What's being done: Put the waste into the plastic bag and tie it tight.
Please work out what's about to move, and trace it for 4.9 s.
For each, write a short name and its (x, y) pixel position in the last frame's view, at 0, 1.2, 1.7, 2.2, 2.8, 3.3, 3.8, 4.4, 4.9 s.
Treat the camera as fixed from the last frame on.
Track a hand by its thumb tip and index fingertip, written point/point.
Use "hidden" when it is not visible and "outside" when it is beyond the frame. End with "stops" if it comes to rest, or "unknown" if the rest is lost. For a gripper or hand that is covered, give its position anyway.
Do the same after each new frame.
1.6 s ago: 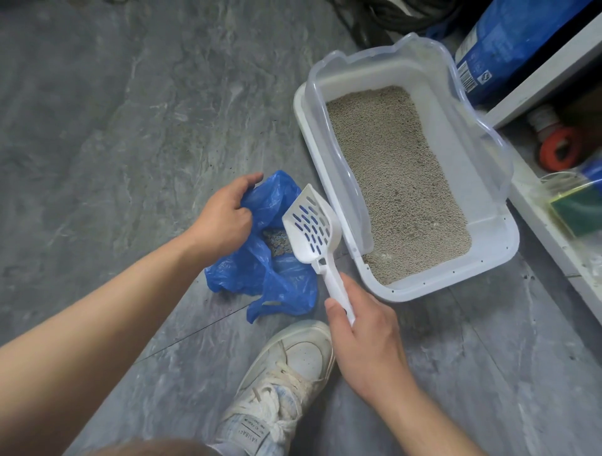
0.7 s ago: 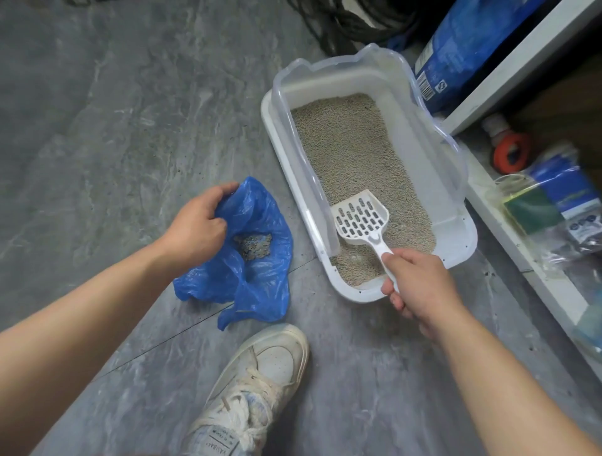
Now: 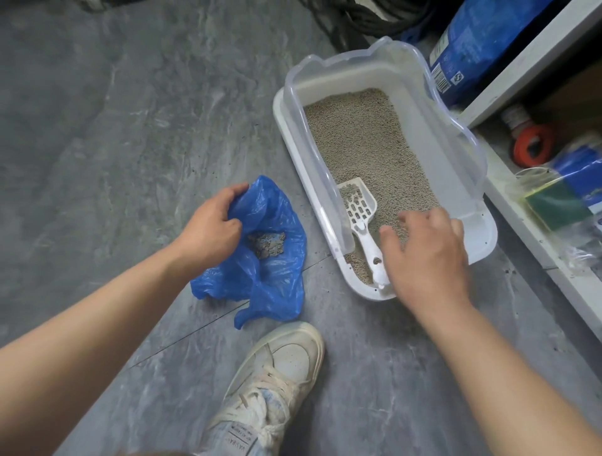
blue plastic bag: (259, 254) outside hidden hidden hidden hidden hidden hidden hidden
left hand: (228, 225)/(248, 185) outside unknown
right hand: (386, 224)/(397, 221) outside/(197, 0) unknown

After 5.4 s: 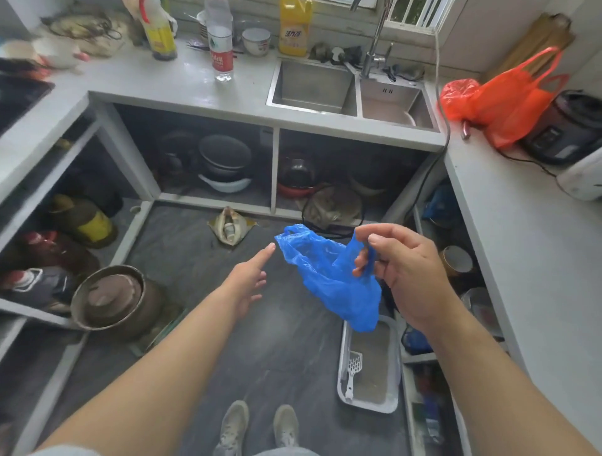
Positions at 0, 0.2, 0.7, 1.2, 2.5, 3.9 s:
blue plastic bag: (335, 275) (325, 289) (259, 254) (209, 206) (233, 196) (188, 168)
left hand: (276, 245)/(268, 261) (285, 244)/(287, 250) (219, 231)/(212, 232) (166, 188)/(157, 197) (180, 185)/(178, 181) (192, 129)/(186, 105)
right hand: (372, 242)/(357, 237) (381, 257)/(367, 258) (315, 224)/(311, 215) (262, 184)/(259, 173) (273, 165)/(270, 160) (164, 106)/(154, 96)

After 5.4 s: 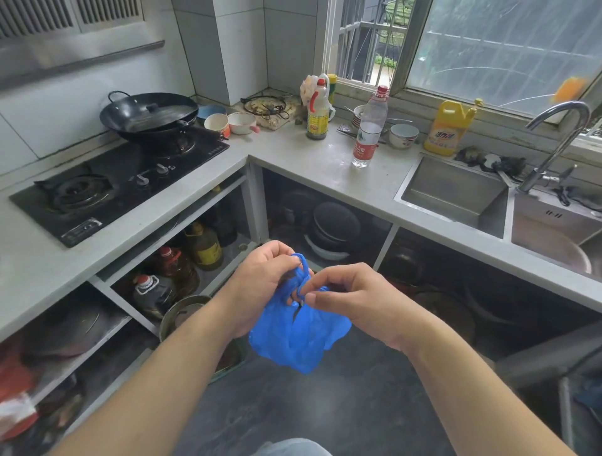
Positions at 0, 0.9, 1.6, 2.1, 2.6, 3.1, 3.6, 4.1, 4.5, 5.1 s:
blue plastic bag: (297, 327) (310, 337) (306, 316) (299, 327) (294, 321) (293, 317) (272, 349) (188, 381) (29, 438) outside
left hand: (296, 260)/(298, 266) (307, 289)/(304, 286) (274, 299)/(275, 297) (224, 315)/(225, 311) (209, 319)/(210, 315) (205, 318)/(207, 314) (262, 290)/(264, 292) (188, 354)/(193, 341) (24, 411)/(40, 407) outside
right hand: (304, 295)/(297, 294) (325, 294)/(316, 289) (335, 297)/(335, 292) (365, 316)/(362, 310) (363, 317)/(361, 312) (364, 307)/(363, 302) (287, 315)/(280, 305) (176, 346)/(172, 344) (16, 402)/(17, 408) outside

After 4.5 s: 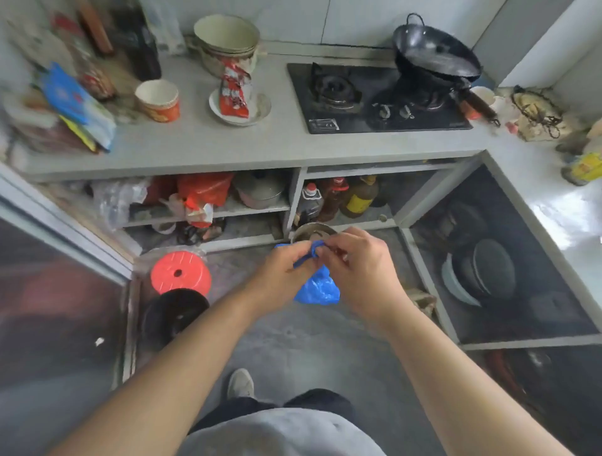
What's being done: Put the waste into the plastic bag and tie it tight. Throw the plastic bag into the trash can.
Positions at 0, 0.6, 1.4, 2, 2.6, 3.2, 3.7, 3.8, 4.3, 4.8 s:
blue plastic bag: (316, 280) (214, 257) (138, 259) (54, 306) (48, 303) (95, 279) (140, 286) (129, 295) (97, 315) (102, 322)
left hand: (319, 259)/(328, 265) (220, 226)/(205, 181) (161, 263)/(155, 265) (98, 309)/(93, 311) (100, 317)/(89, 314) (138, 316)/(104, 316) (120, 342)/(116, 336) (112, 347)/(109, 342) (93, 370)/(92, 366) (92, 356)/(92, 353)
right hand: (325, 251)/(322, 256) (226, 221)/(218, 221) (145, 221)/(150, 225) (33, 235)/(42, 240) (27, 240)/(20, 249) (129, 256)/(131, 263) (166, 276)/(160, 280) (162, 280)/(156, 284) (147, 315)/(139, 308) (158, 312)/(154, 312)

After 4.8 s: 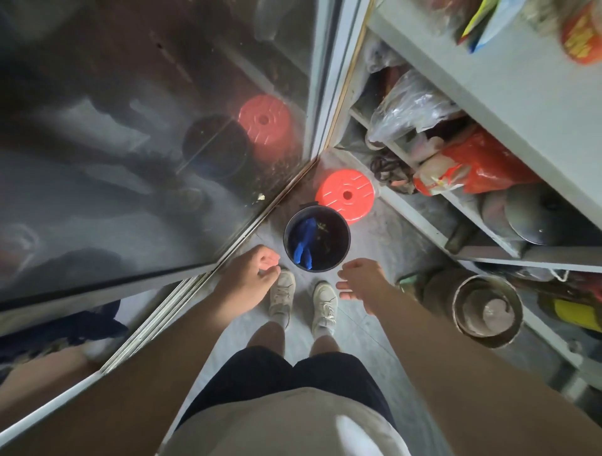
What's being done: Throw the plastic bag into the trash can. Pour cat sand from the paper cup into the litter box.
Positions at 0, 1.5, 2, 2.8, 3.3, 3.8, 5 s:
left hand: (277, 267)/(278, 260) outside outside outside outside (517, 445)/(517, 433) (498, 438)/(507, 439)
right hand: (343, 273)/(341, 270) outside outside outside outside outside outside

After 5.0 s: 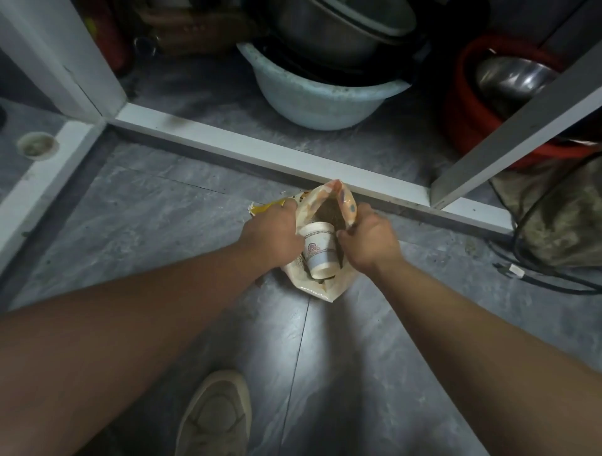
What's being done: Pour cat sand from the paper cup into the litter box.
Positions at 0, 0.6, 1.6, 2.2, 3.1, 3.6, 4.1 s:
left hand: (300, 234)/(293, 214) (283, 212)/(286, 201) (296, 231)/(289, 217) stops
right hand: (341, 229)/(352, 217) (372, 229)/(358, 212) (312, 247)/(320, 216) (316, 249)/(319, 235) (301, 253)/(330, 241) (306, 260)/(332, 251) (309, 266)/(343, 229)

